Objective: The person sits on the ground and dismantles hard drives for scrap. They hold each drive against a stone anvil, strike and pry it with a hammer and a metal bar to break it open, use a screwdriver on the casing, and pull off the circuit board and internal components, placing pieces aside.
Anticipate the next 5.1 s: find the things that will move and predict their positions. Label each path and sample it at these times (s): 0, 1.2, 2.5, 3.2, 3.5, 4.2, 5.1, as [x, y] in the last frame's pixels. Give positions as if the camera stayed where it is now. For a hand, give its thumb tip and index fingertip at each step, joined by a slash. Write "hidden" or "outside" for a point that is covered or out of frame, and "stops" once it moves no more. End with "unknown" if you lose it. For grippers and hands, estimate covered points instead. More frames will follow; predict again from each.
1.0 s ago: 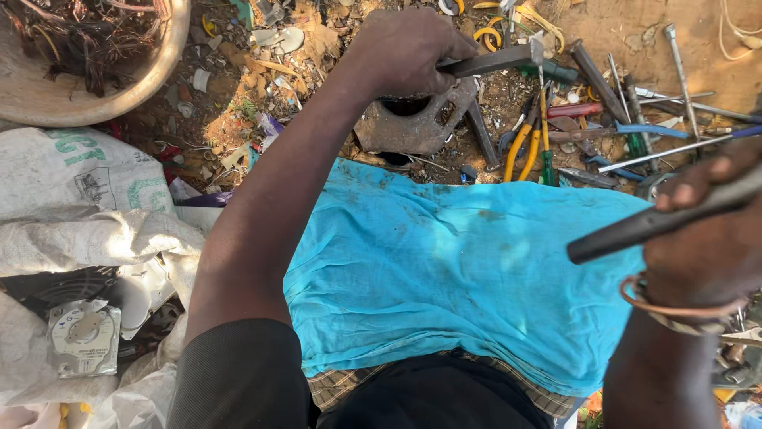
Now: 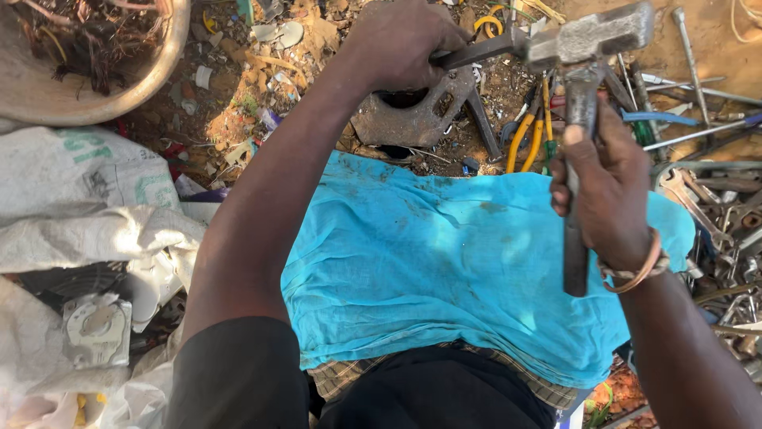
steel hammer: [581, 119] [599, 143] [478, 217] stops
flat metal chisel bar: [474, 52] [460, 49] hidden [384, 68] [354, 77] [352, 58] [359, 59]
black hard drive: hidden [413, 79] [409, 66] [367, 57] [374, 63] [375, 71] [383, 67]
left hand: [431, 77]/[459, 51] [452, 66]/[445, 29] [411, 58]/[388, 44] [367, 39]/[360, 19] [372, 40]/[371, 20] [378, 42]/[375, 21] [364, 43]/[388, 19]
right hand: [573, 143]/[568, 128] [596, 145]/[592, 132] [401, 106]/[395, 99] [406, 82]/[410, 51] [365, 95]/[367, 60] [360, 74]/[356, 38] [372, 65]/[364, 22]

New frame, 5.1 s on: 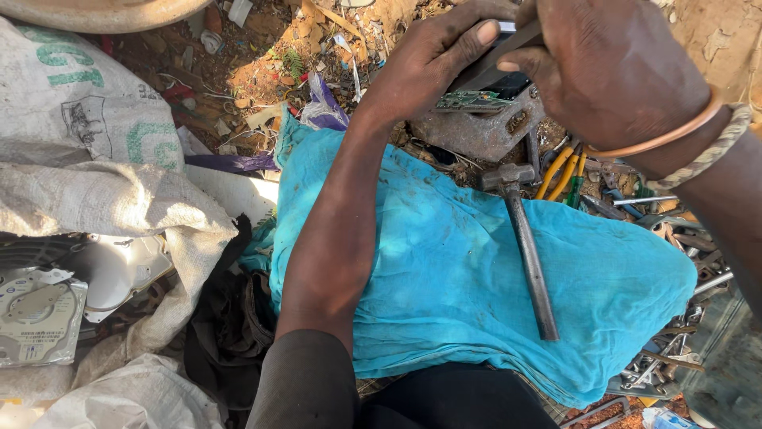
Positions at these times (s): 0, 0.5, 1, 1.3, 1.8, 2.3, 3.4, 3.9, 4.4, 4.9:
steel hammer: [525, 242] [525, 242] [519, 237] [600, 243] outside [662, 212] [561, 226] stops
flat metal chisel bar: [500, 57] [523, 61] [529, 50] [526, 51] [522, 69] [507, 70] [443, 53] [447, 50] [438, 62] [466, 67]
black hard drive: [494, 69] [494, 64] [501, 48] [503, 45] [509, 59] [501, 56] [457, 32] [457, 32] [447, 39] [469, 24]
green circuit board: [470, 101] [470, 101] [470, 101] [470, 101] [470, 101] [470, 101] [486, 269] [517, 279] hidden hidden
left hand: [493, 37]/[513, 17] [512, 107]/[528, 25] [515, 86]/[525, 12] [512, 92]/[528, 14] [504, 103]/[520, 27] [489, 97]/[502, 26] [456, 24]/outside [453, 25]/outside [447, 25]/outside [462, 67]/[452, 8]
right hand: [510, 68]/[531, 18] [510, 109]/outside [492, 218]/[516, 215] [593, 218]/[577, 217] outside/[702, 170] [676, 190]/[618, 213] [493, 281]/[483, 252] [524, 272]/[516, 271] outside [462, 37]/outside

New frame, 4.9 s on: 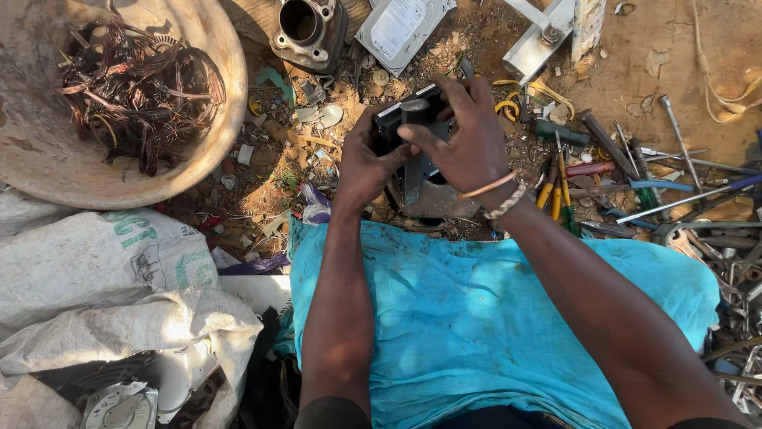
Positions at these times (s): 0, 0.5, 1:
flat metal chisel bar: [414, 155] [496, 145] [593, 151]
black hard drive: [411, 122] [428, 133] [436, 149]
left hand: [419, 151]/[399, 110] [411, 120]/[405, 101] [404, 112]/[412, 107]
right hand: [403, 136]/[441, 77] [543, 123]/[554, 111] [618, 160]/[636, 149]

